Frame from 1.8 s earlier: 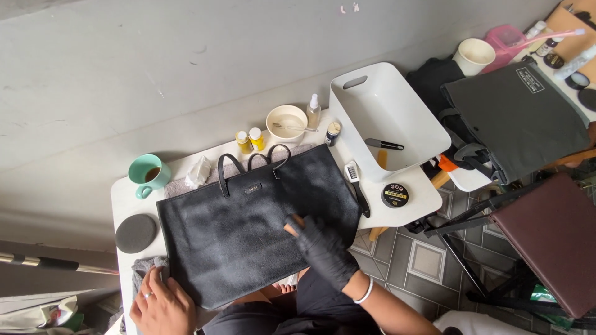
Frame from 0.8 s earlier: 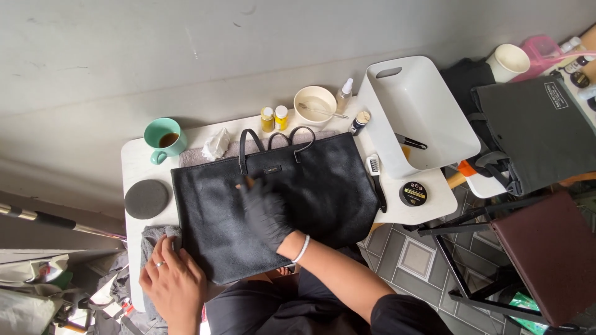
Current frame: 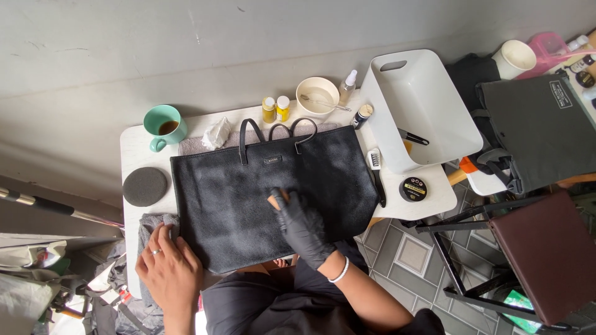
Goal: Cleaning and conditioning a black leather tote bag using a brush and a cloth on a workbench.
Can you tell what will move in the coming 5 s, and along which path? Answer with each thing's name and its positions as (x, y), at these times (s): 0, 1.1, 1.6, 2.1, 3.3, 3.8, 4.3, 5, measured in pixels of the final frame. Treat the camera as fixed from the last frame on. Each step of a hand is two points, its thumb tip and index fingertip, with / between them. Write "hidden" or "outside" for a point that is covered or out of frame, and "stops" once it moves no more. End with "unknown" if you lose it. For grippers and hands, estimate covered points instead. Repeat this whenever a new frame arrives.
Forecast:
wooden brush with black bristles: (277, 200) (300, 181) (197, 169) (183, 202) (316, 193) (292, 212) (292, 173) (292, 162)
left hand: (179, 240)/(167, 226) (178, 243)/(166, 230) (173, 244)/(162, 230) (172, 243)/(165, 229) (199, 235)/(180, 222) (294, 223)/(288, 201) (295, 181)/(287, 166) (299, 167)/(286, 154)
right hand: (277, 210)/(273, 191) (295, 190)/(302, 169) (199, 177)/(191, 158) (178, 213)/(171, 195) (307, 204)/(309, 182) (314, 192)/(311, 176) (324, 181)/(322, 170) (328, 176)/(324, 170)

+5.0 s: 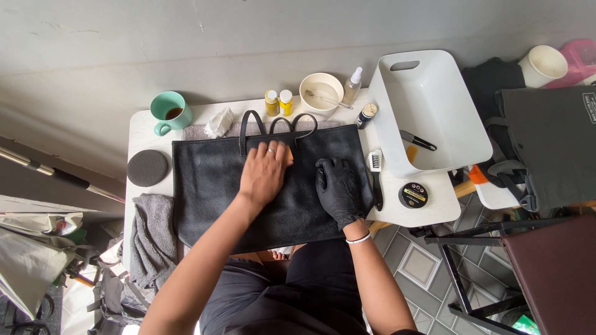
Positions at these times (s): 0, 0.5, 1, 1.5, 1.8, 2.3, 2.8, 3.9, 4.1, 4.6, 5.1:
wooden brush with black bristles: (287, 155) (297, 217) (288, 183) (271, 151) (251, 195) (227, 181) hidden hidden hidden (209, 205) (195, 216)
black thread snips: (420, 141) (420, 141) (420, 141) (420, 141) (420, 141) (420, 141) (420, 141) (420, 141) (420, 141) (420, 141) (379, 154)
clear plastic snips cap: (406, 136) (406, 136) (406, 136) (406, 136) (406, 136) (406, 136) (406, 136) (406, 136) (406, 136) (406, 136) (363, 149)
left hand: (292, 161)/(282, 147) (302, 224)/(293, 208) (295, 192)/(284, 177) (279, 160)/(266, 149) (257, 203)/(242, 194) (233, 187)/(216, 184) (209, 141)/(190, 145) (240, 206)/(227, 202) (222, 201)/(207, 203) (228, 215)/(218, 200) (240, 235)/(236, 229)
right hand: (321, 172)/(318, 166) (323, 172)/(319, 167) (322, 173)/(318, 166) (318, 172)/(316, 166) (317, 172)/(315, 166) (318, 172)/(316, 167) (319, 172)/(317, 167) (319, 173)/(317, 167) (319, 178)/(317, 171) (428, 136)/(422, 128) (423, 130)/(424, 136)

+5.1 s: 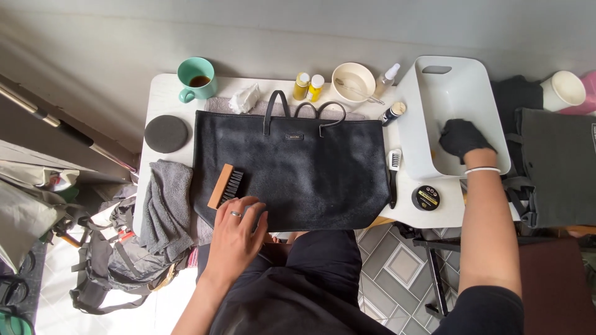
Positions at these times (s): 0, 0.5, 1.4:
black thread snips: (401, 154) (357, 162) (322, 179)
clear plastic snips cap: (389, 146) (339, 153) (273, 159)
left hand: (265, 214)/(262, 207) (288, 208)/(285, 192) (260, 147)/(260, 139)
right hand: (446, 136)/(444, 141) (368, 161)/(359, 154) (313, 180)/(319, 166)

